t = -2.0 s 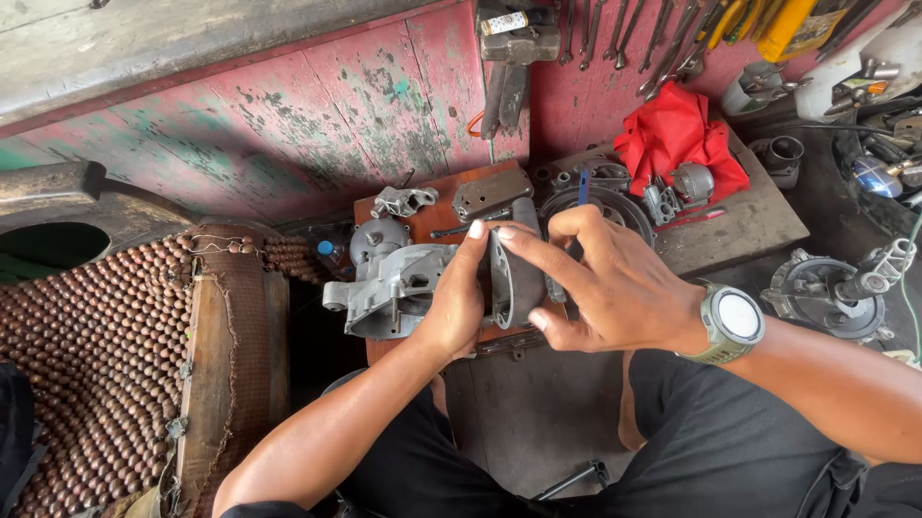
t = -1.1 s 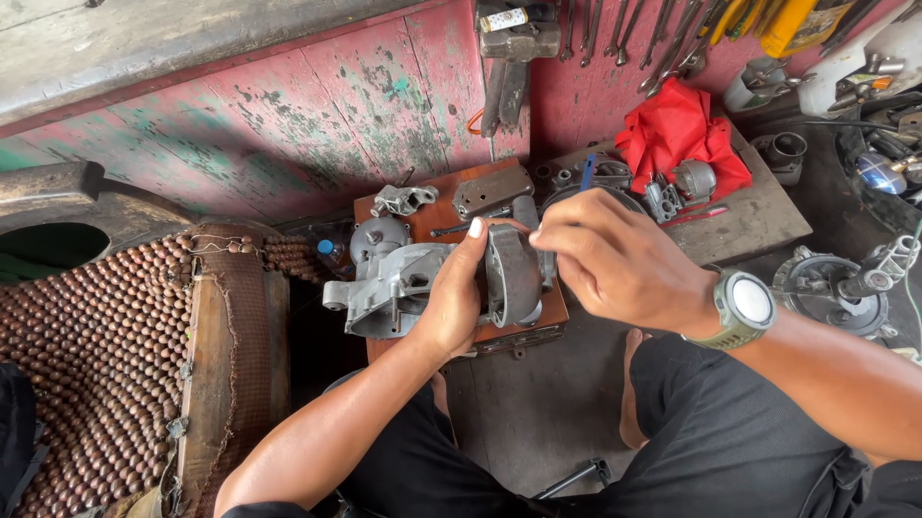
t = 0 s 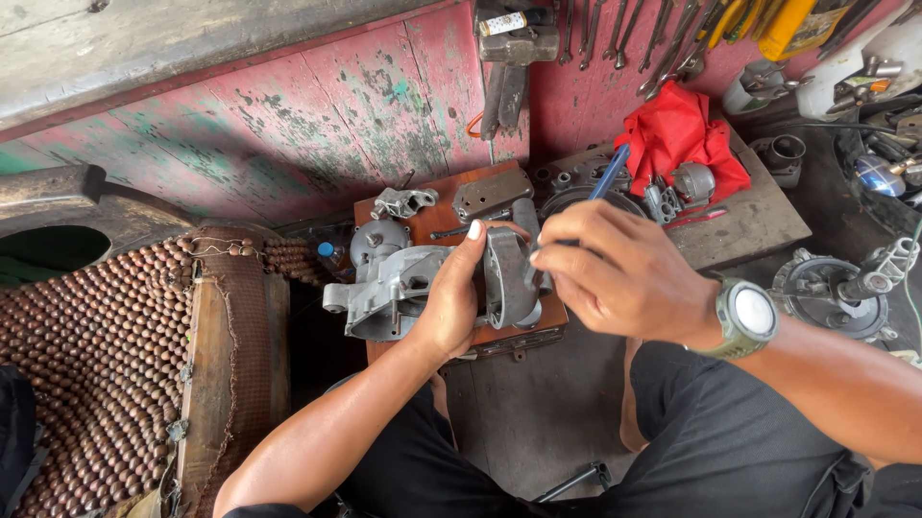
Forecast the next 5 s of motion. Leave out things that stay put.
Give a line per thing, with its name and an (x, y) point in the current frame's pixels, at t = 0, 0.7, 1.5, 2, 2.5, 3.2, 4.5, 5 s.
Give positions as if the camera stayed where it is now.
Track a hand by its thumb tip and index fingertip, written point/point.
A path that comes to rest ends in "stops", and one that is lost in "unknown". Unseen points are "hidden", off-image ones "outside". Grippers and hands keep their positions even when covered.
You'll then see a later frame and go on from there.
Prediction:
blue-handled scraping tool: (601, 187) (616, 172) (592, 201) (597, 192) (601, 189) (594, 206) (601, 194) (598, 199)
right hand: (556, 252)/(532, 265) (561, 235)/(545, 236) (538, 283)/(517, 287) (540, 271)/(524, 272) (546, 259)/(527, 266) (536, 287)/(508, 292) (547, 267)/(524, 272) (541, 277)/(518, 283)

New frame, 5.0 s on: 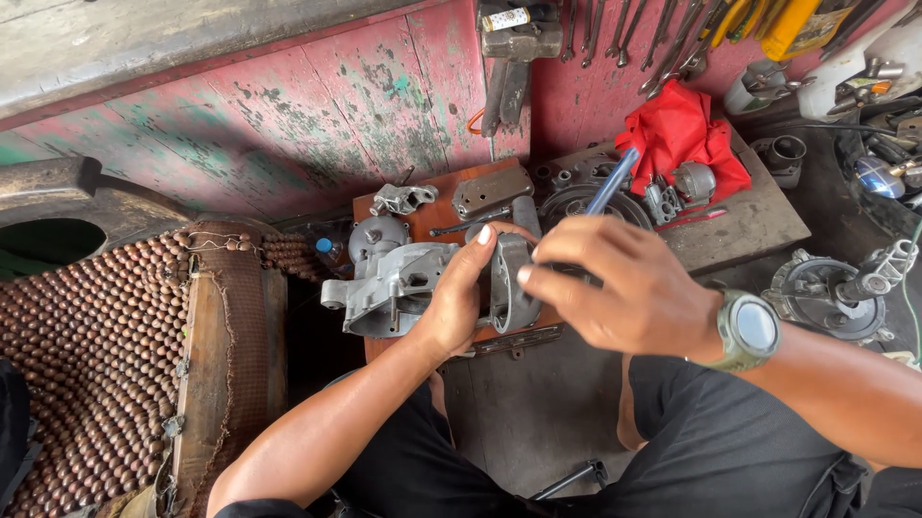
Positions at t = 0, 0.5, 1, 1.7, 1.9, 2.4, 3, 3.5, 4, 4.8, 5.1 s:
blue-handled scraping tool: (602, 199) (596, 206) (590, 213) (612, 177) (590, 215) (589, 213) (600, 189) (607, 181) (619, 173) (591, 214) (603, 197)
left hand: (489, 228)/(535, 235) (481, 224)/(533, 233) (474, 221)/(531, 231) (475, 223)/(531, 233) (479, 223)/(533, 231) (481, 224)/(530, 227) (480, 220)/(534, 228) (472, 218)/(530, 227) (469, 222)/(530, 227) (475, 225)/(531, 233) (478, 228)/(532, 233)
right hand: (544, 276)/(520, 282) (540, 290)/(516, 297) (542, 295)/(513, 307) (559, 242)/(532, 247) (540, 299)/(514, 308) (541, 296)/(514, 307) (546, 264)/(526, 265) (551, 251)/(527, 253) (560, 241)/(538, 242) (540, 297)/(512, 307) (550, 271)/(524, 277)

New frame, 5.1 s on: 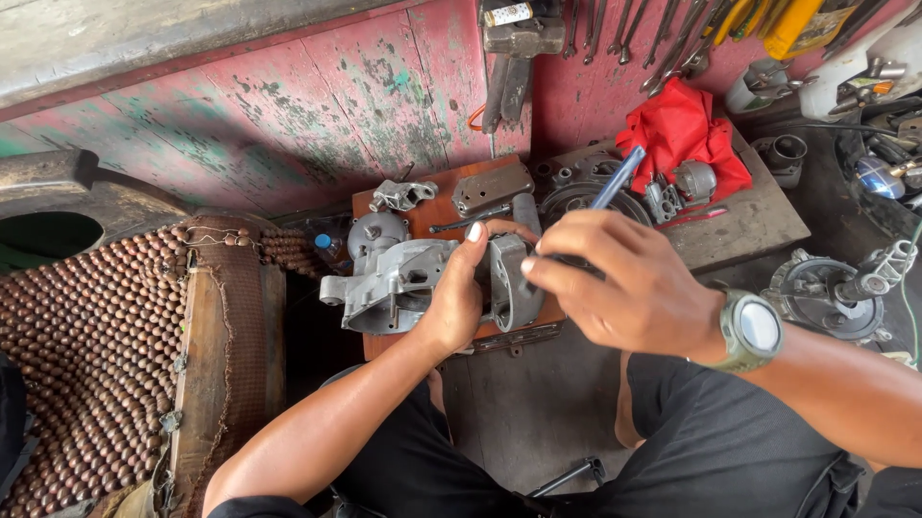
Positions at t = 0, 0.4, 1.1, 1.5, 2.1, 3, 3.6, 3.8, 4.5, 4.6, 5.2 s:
blue-handled scraping tool: (606, 194) (620, 169) (594, 212) (596, 212) (589, 220) (602, 204) (587, 224) (615, 180) (601, 204) (581, 231) (590, 212)
right hand: (552, 268)/(525, 274) (564, 235)/(544, 239) (540, 297)/(515, 308) (534, 304)/(520, 295) (526, 315)/(513, 308) (528, 302)/(519, 285) (525, 325)/(508, 317) (546, 258)/(531, 247) (527, 301)/(519, 285) (520, 332)/(505, 326) (524, 313)/(505, 298)

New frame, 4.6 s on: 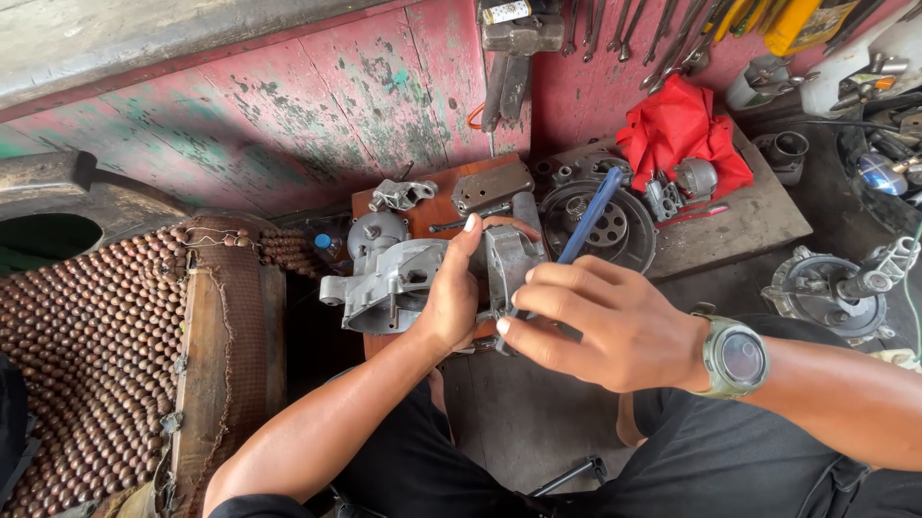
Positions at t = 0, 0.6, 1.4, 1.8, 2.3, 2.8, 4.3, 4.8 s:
blue-handled scraping tool: (582, 230) (590, 210) (609, 189) (626, 165) (616, 176) (604, 191) (617, 178) (606, 189)
left hand: (475, 214)/(532, 242) (473, 218)/(527, 242) (475, 216)/(531, 238) (472, 215)/(532, 237) (471, 212)/(535, 235) (467, 212)/(532, 236) (492, 224)/(530, 231) (483, 219)/(516, 221)
right hand: (521, 332)/(506, 326) (524, 313)/(505, 298) (536, 278)/(527, 262) (562, 235)/(541, 226) (547, 262)/(531, 250) (536, 284)/(518, 270) (555, 258)/(530, 250) (538, 284)/(522, 271)

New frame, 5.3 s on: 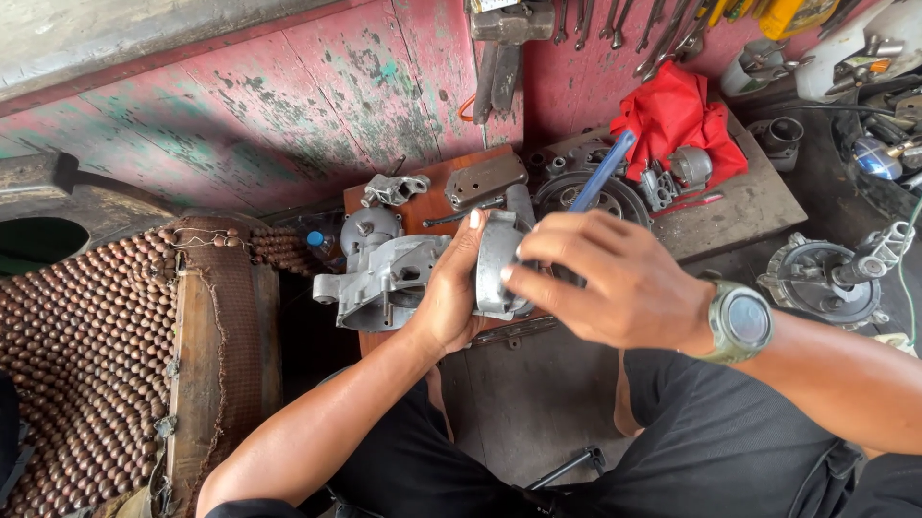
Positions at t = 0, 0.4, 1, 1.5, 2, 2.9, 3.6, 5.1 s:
small rounded grey metal engine cover: (501, 265) (504, 267) (502, 260) (486, 191) (461, 135) (456, 183) (478, 244) (477, 248)
blue-handled scraping tool: (594, 187) (600, 183) (594, 190) (590, 135) (573, 75) (572, 69) (571, 152) (568, 153)
left hand: (478, 214)/(507, 229) (481, 215)/(521, 238) (487, 222)/(503, 217) (456, 153)/(487, 141) (426, 89)/(475, 102) (416, 137)/(488, 154) (453, 200)/(511, 229) (447, 209)/(493, 206)
right hand: (528, 285)/(510, 274) (533, 265)/(513, 252) (531, 266)/(515, 254) (522, 200)/(511, 195) (502, 140)/(492, 137) (503, 149)/(489, 152) (518, 227)/(502, 221) (514, 246)/(497, 237)

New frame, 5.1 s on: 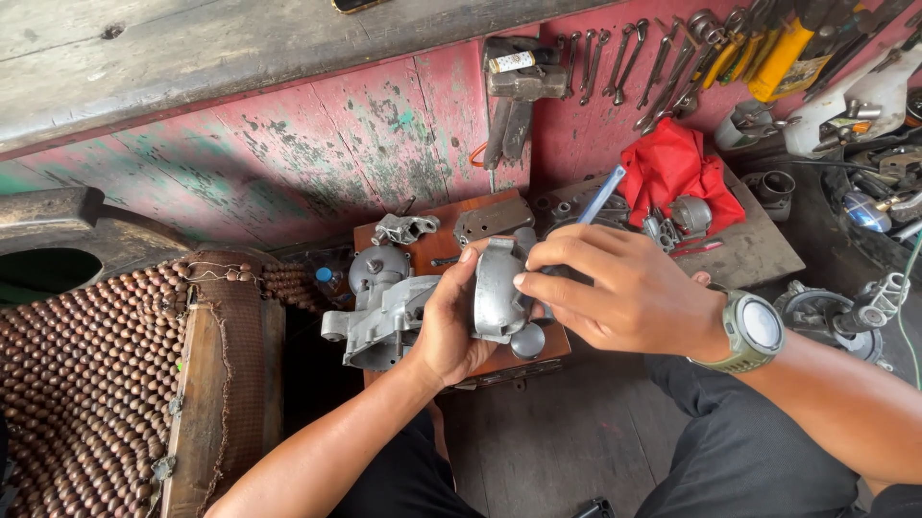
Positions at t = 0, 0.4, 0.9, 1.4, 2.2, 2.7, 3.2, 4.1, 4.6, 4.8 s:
small rounded grey metal engine cover: (500, 291) (513, 295) (517, 294) (523, 286) (523, 294) (526, 298) (531, 309) (535, 299) stops
blue-handled scraping tool: (595, 204) (594, 224) hidden hidden (578, 216) (581, 216) (591, 221) (601, 212) stops
left hand: (472, 251)/(516, 250) (491, 263)/(511, 246) (475, 244)/(527, 237) (473, 242)/(517, 213) (472, 247)/(519, 243) (470, 247)/(530, 255) (445, 239)/(532, 229) (436, 242)/(528, 242) stops
right hand: (540, 290)/(525, 281) (540, 294)/(512, 266) (504, 347)/(505, 250) (514, 341)/(520, 238) (511, 343)/(517, 251) (514, 346)/(519, 253) (519, 358)/(525, 267) (521, 338)/(531, 258) stops

